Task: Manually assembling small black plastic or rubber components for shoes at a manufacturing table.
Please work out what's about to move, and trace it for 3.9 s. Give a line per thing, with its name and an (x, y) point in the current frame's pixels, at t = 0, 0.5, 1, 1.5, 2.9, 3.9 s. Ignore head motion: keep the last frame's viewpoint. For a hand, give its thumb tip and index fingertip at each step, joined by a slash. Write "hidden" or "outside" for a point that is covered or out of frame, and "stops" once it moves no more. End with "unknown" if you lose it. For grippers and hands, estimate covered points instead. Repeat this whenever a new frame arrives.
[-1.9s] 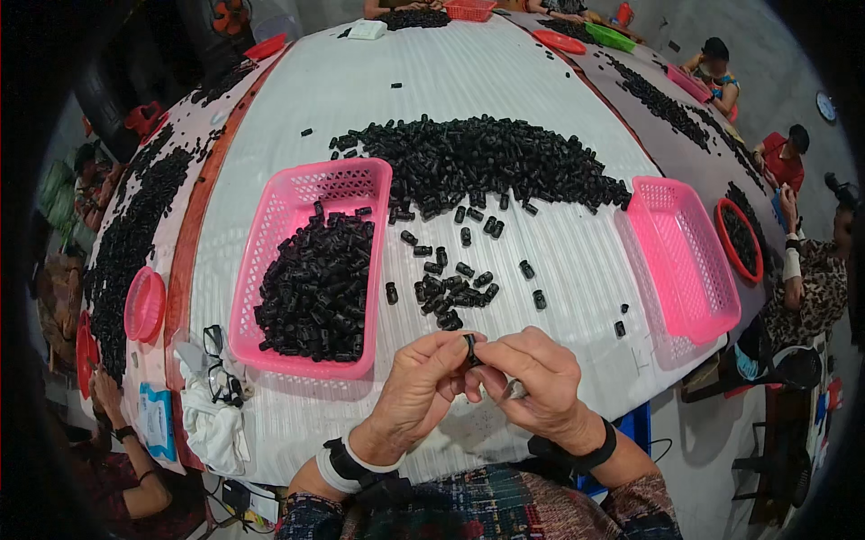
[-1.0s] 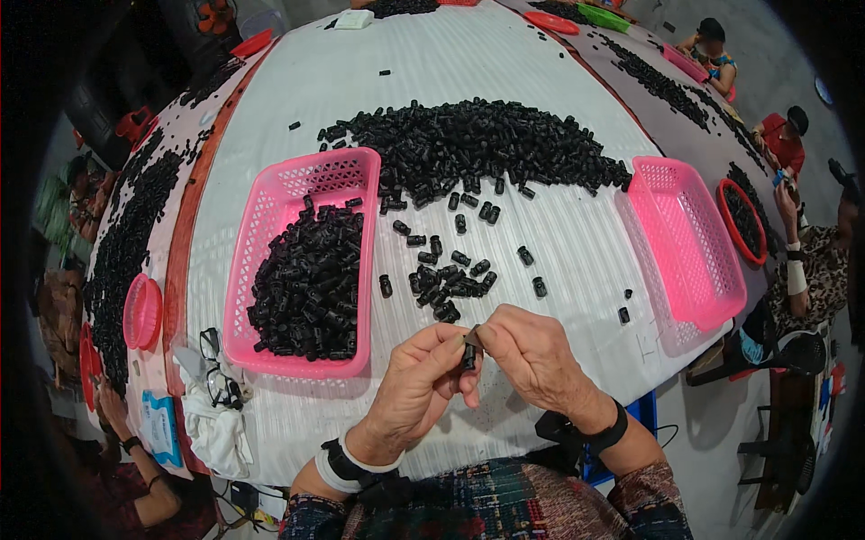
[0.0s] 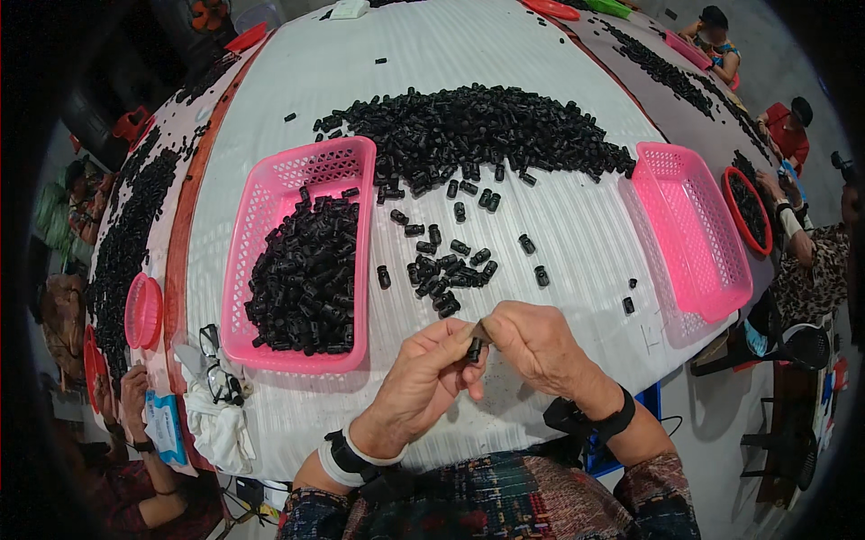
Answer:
small knife with white-wrapped handle: (481, 331) (476, 331) (478, 337) (523, 348) (506, 389) (487, 339)
right hand: (486, 326)/(497, 340) (483, 326)/(495, 336) (484, 332)/(500, 342) (490, 358)/(486, 327) (482, 358)/(483, 340) (495, 333)/(492, 337)

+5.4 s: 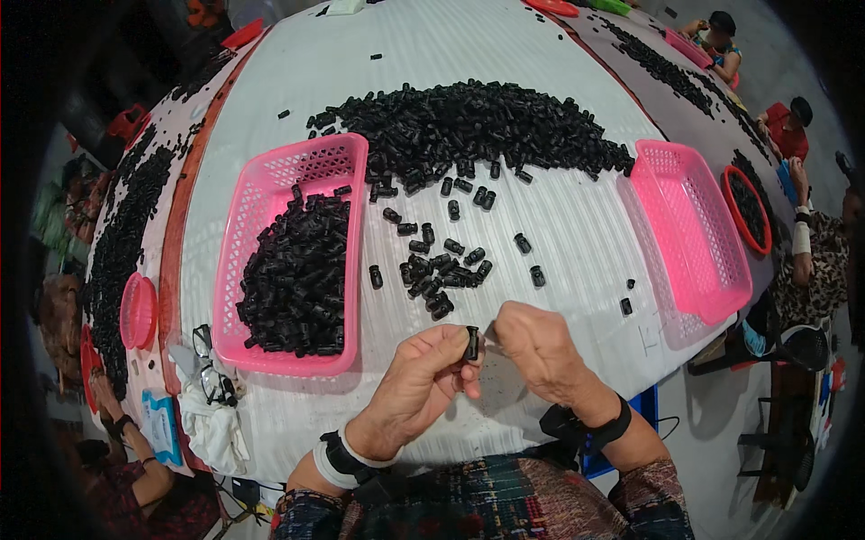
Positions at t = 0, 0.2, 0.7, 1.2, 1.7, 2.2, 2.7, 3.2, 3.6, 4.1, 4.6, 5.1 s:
small knife with white-wrapped handle: (491, 333) (484, 335) (475, 335) (481, 338) (509, 381) (507, 382) (487, 387) (496, 379) (513, 328) (450, 340) (489, 318) (522, 346)
small black plastic component: (472, 343) (472, 348) (470, 351) (474, 342) (481, 341) (469, 339) (451, 338) (463, 335) (387, 289) hidden hidden hidden
small black plastic component: hidden hidden hidden hidden hidden hidden hidden hidden hidden (438, 335) (470, 319) (469, 351)
left hand: (458, 334)/(476, 344) (460, 336)/(476, 348) (461, 337)/(477, 346) (463, 331)/(476, 340) (465, 328)/(486, 340) (452, 331)/(478, 344) (435, 329)/(464, 342) (444, 324)/(469, 336) (365, 288)/(387, 290) (317, 278)/(347, 273) (362, 285)/(385, 278) (461, 362)/(465, 317)
right hand: (490, 335)/(489, 339) (492, 330)/(487, 334) (483, 332)/(484, 335) (490, 337)/(490, 338) (481, 371)/(487, 335) (479, 362)/(480, 342) (461, 363)/(462, 338) (461, 371)/(468, 325) (488, 323)/(490, 315) (470, 349)/(450, 324) (474, 334)/(480, 310) (477, 369)/(488, 356)

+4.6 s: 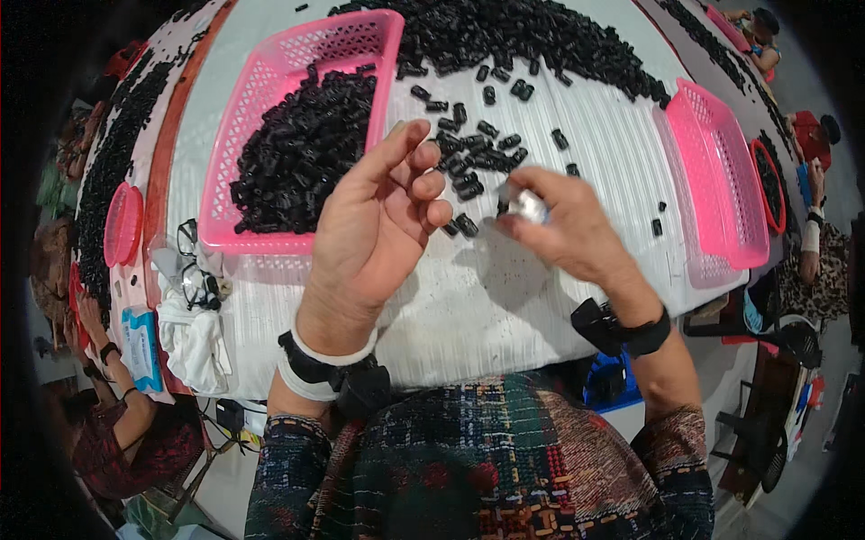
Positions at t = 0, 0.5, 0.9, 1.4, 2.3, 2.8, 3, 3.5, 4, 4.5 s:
small knife with white-wrapped handle: (526, 207) (587, 217) (590, 229) (565, 297) (579, 386) (545, 341) (566, 281) (581, 219) (555, 252) (556, 241)
small black plastic component: (504, 205) (523, 218) (529, 233) (485, 124) (496, 41) (493, 149) (505, 163) (529, 187) (520, 184) (516, 188)
left hand: (397, 133)/(425, 132) (511, 232)/(519, 181) (523, 249)/(534, 211) (489, 140)/(498, 132) (485, 42)/(488, 57) (486, 161)/(496, 159) (494, 171)/(502, 170) (511, 178)/(529, 179) (503, 187)/(523, 191) (505, 184)/(519, 185)
right hand: (508, 222)/(516, 197) (540, 234)/(541, 232) (552, 246)/(538, 249) (534, 330)/(530, 312) (581, 404)/(574, 382) (547, 359)/(543, 339) (548, 315)/(536, 288) (533, 230)/(541, 156) (531, 217)/(535, 175) (538, 235)/(540, 164)

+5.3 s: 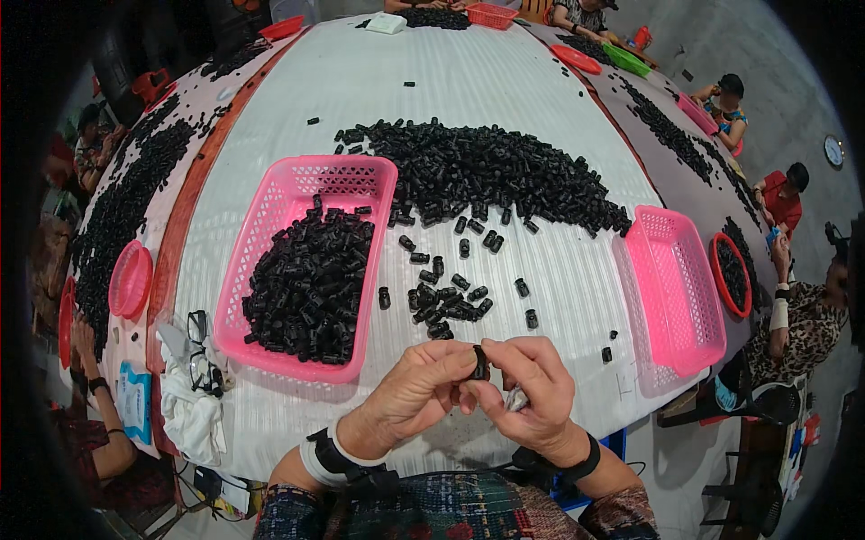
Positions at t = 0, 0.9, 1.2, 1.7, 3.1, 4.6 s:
small knife with white-wrapped handle: (515, 398) (511, 415) (522, 381) (480, 359) (476, 353) (484, 349)
left hand: (464, 354)/(485, 360) (465, 356)/(481, 358) (462, 352)/(473, 356) (467, 357)/(479, 364) (462, 346)/(471, 357) (461, 341)/(467, 352)
right hand: (473, 386)/(488, 343) (479, 389)/(489, 367) (486, 384)/(496, 370) (486, 358)/(489, 361) (483, 351)/(486, 354) (489, 345)/(489, 356)

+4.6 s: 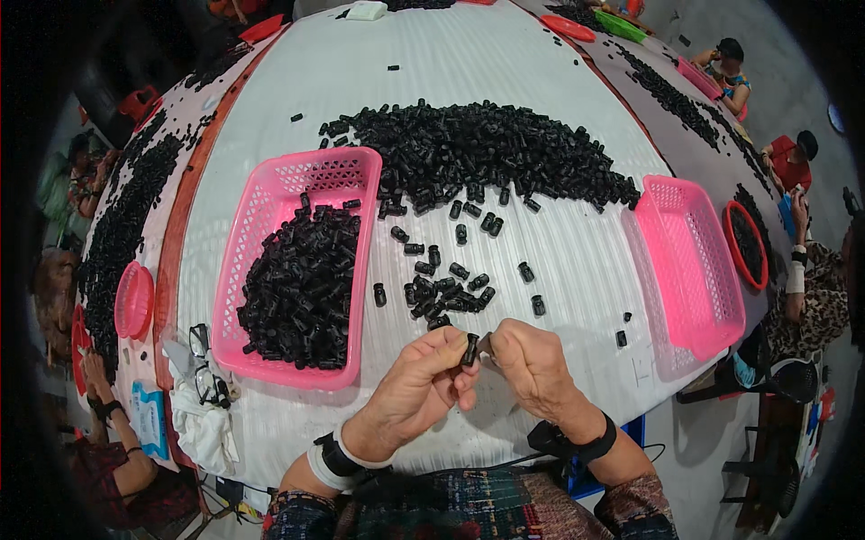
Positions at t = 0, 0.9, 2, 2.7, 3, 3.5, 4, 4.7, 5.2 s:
small knife with white-wrapped handle: (485, 344) (498, 344) (510, 401) (459, 359) (451, 367) (492, 346) (483, 369) (492, 401) (493, 407)
small black plastic component: (418, 357) (418, 357) (418, 357) (418, 357) (402, 368) (412, 357) (446, 375) (414, 379) (417, 383)
left hand: (459, 338)/(466, 349) (459, 336)/(467, 345) (457, 332)/(476, 335) (274, 260)/(312, 252) (329, 273)/(346, 274) (439, 322)/(439, 304) (460, 338)/(473, 332) (449, 335)/(469, 340) (453, 342)/(474, 342)
right hand: (490, 340)/(492, 350) (485, 360)/(495, 346) (496, 366)/(488, 367) (475, 368)/(458, 340) (462, 372)/(446, 350) (489, 360)/(478, 313) (482, 375)/(473, 324) (493, 375)/(476, 343) (487, 382)/(474, 358)

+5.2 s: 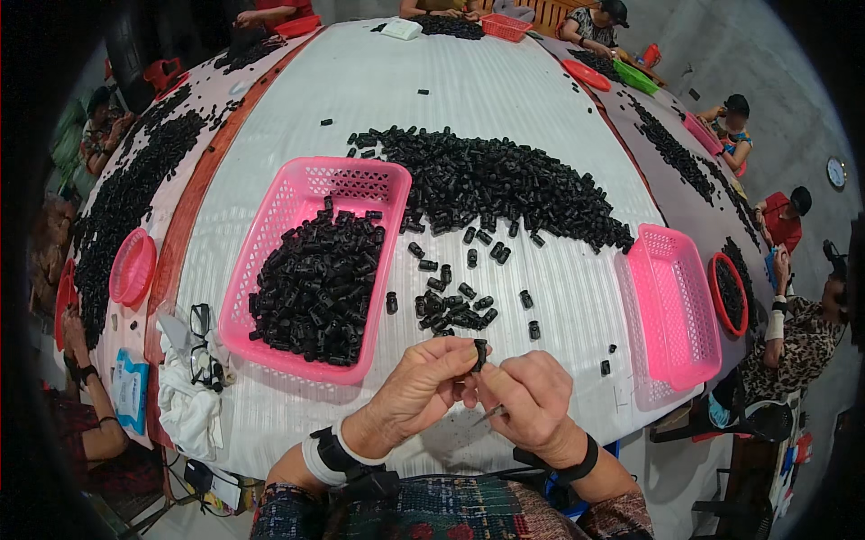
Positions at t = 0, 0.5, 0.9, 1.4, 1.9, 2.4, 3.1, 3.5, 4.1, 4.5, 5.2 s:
small knife with white-wrapped handle: (496, 410) (516, 374) (518, 378) (503, 399) (503, 406) (489, 355) (482, 354) (487, 358) (498, 407) (501, 417) (520, 401)
right hand: (490, 389)/(486, 364) (483, 379)/(493, 330) (480, 377)/(489, 334) (490, 372)/(490, 351) (487, 377)/(490, 365) (496, 350)/(492, 355) (487, 353)/(499, 360) (490, 358)/(490, 365) (481, 379)/(491, 357) (484, 386)/(489, 369) (495, 389)/(503, 378)

